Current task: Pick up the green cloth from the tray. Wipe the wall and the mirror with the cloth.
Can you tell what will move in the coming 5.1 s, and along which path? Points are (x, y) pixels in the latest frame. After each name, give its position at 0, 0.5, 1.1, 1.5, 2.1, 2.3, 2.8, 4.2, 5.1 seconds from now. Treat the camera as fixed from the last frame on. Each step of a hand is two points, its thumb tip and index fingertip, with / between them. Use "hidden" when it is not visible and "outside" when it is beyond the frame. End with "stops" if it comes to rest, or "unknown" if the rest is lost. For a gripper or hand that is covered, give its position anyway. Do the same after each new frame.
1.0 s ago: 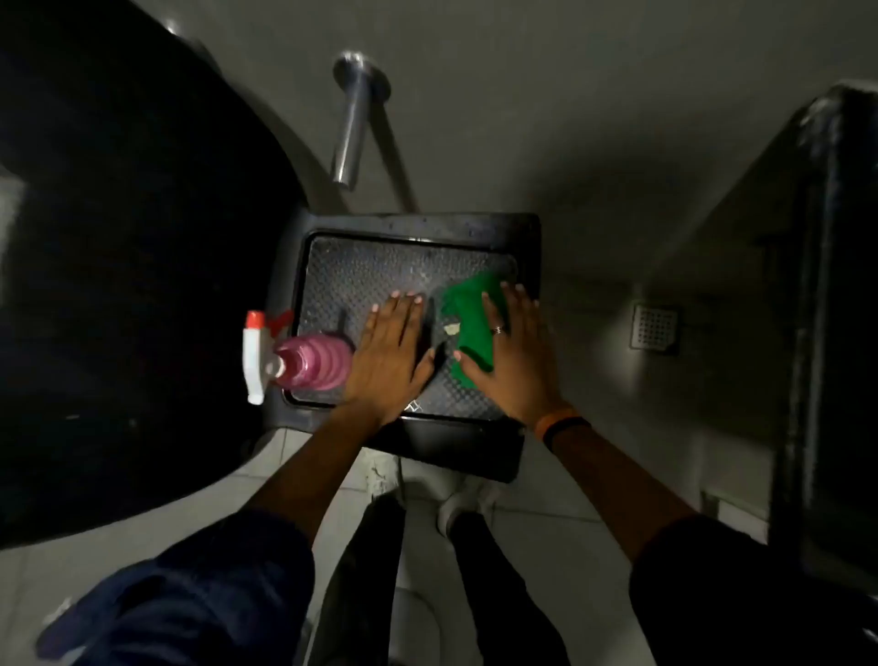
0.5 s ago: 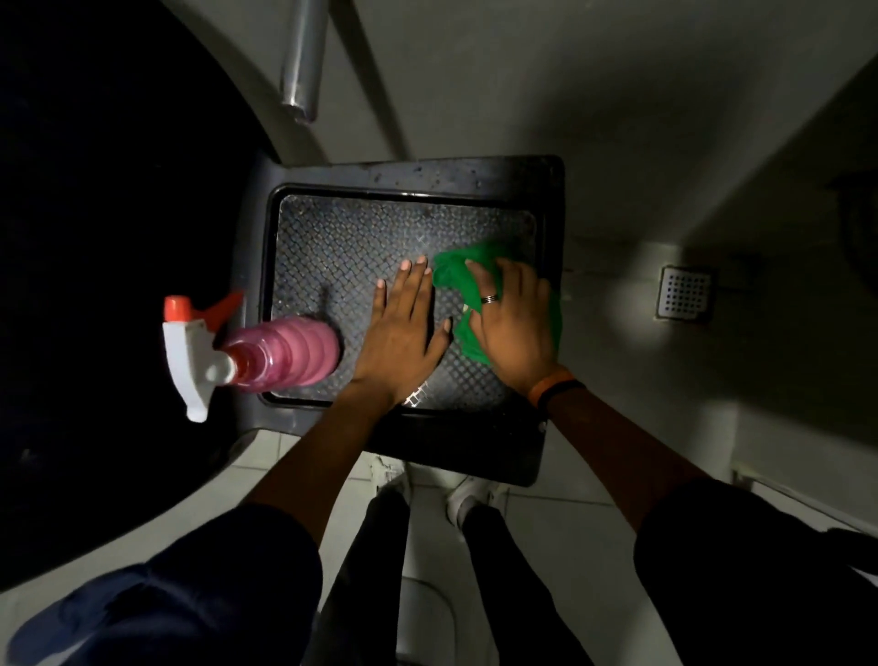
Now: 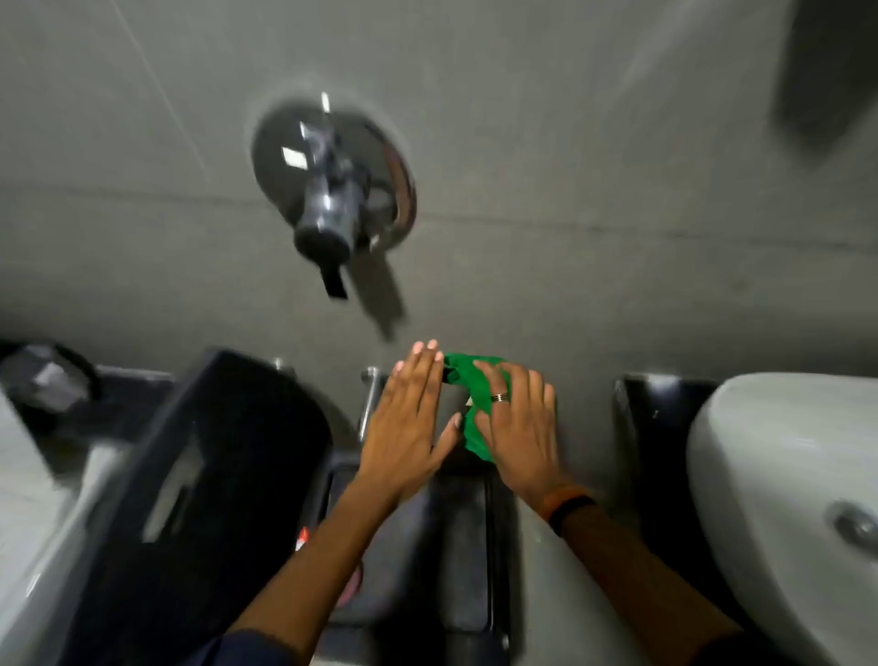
green cloth: (487, 401) hidden hidden hidden hidden hidden hidden outside outside

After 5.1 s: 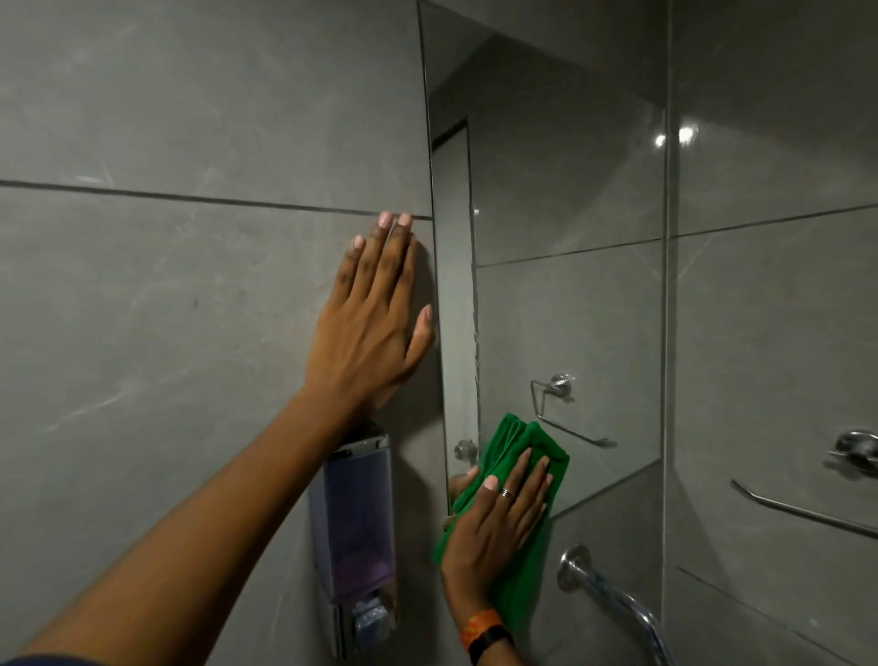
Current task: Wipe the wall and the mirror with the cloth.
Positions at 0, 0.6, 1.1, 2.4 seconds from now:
green cloth: (519, 508) (501, 293) (491, 126) (139, 235)
left hand: (432, 302)/(403, 226) (386, 258)/(374, 186) (368, 209)/(350, 134) outside
right hand: (492, 476)/(530, 454) (478, 233)/(526, 226) (451, 50)/(511, 54) (60, 210)/(41, 118)

